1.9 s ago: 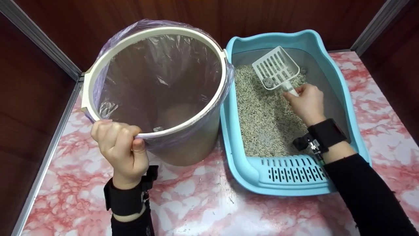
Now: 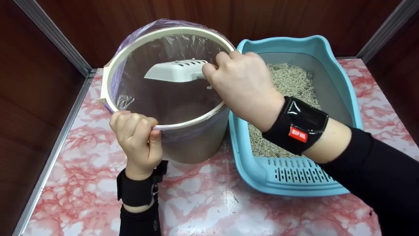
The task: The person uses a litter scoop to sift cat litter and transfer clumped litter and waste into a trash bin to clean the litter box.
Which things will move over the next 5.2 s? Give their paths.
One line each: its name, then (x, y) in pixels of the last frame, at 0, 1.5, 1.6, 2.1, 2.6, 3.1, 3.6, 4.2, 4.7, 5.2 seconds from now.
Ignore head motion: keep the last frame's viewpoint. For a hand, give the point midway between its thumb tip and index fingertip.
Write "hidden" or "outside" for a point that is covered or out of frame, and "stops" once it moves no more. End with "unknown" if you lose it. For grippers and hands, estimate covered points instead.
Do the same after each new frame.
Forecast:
white slotted litter scoop: (178, 71) (269, 134) (266, 132) (255, 115) (253, 104) (252, 99) (250, 94) (253, 88) (259, 78) (266, 74)
right hand: (221, 71) (293, 132) (287, 131) (267, 112) (261, 113) (259, 104) (253, 97) (256, 96) (266, 93) (274, 92)

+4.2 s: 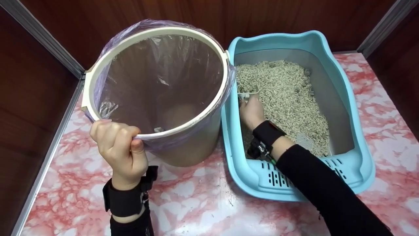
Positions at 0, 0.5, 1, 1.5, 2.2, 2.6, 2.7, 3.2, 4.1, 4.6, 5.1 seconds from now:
white slotted litter scoop: (247, 87) (253, 77) (260, 73) (263, 72) (263, 74) (262, 72) (262, 73) (258, 72) (261, 71) (259, 72) (255, 71)
right hand: (250, 96) (261, 92) (269, 92) (271, 92) (271, 93) (271, 94) (271, 94) (269, 92) stops

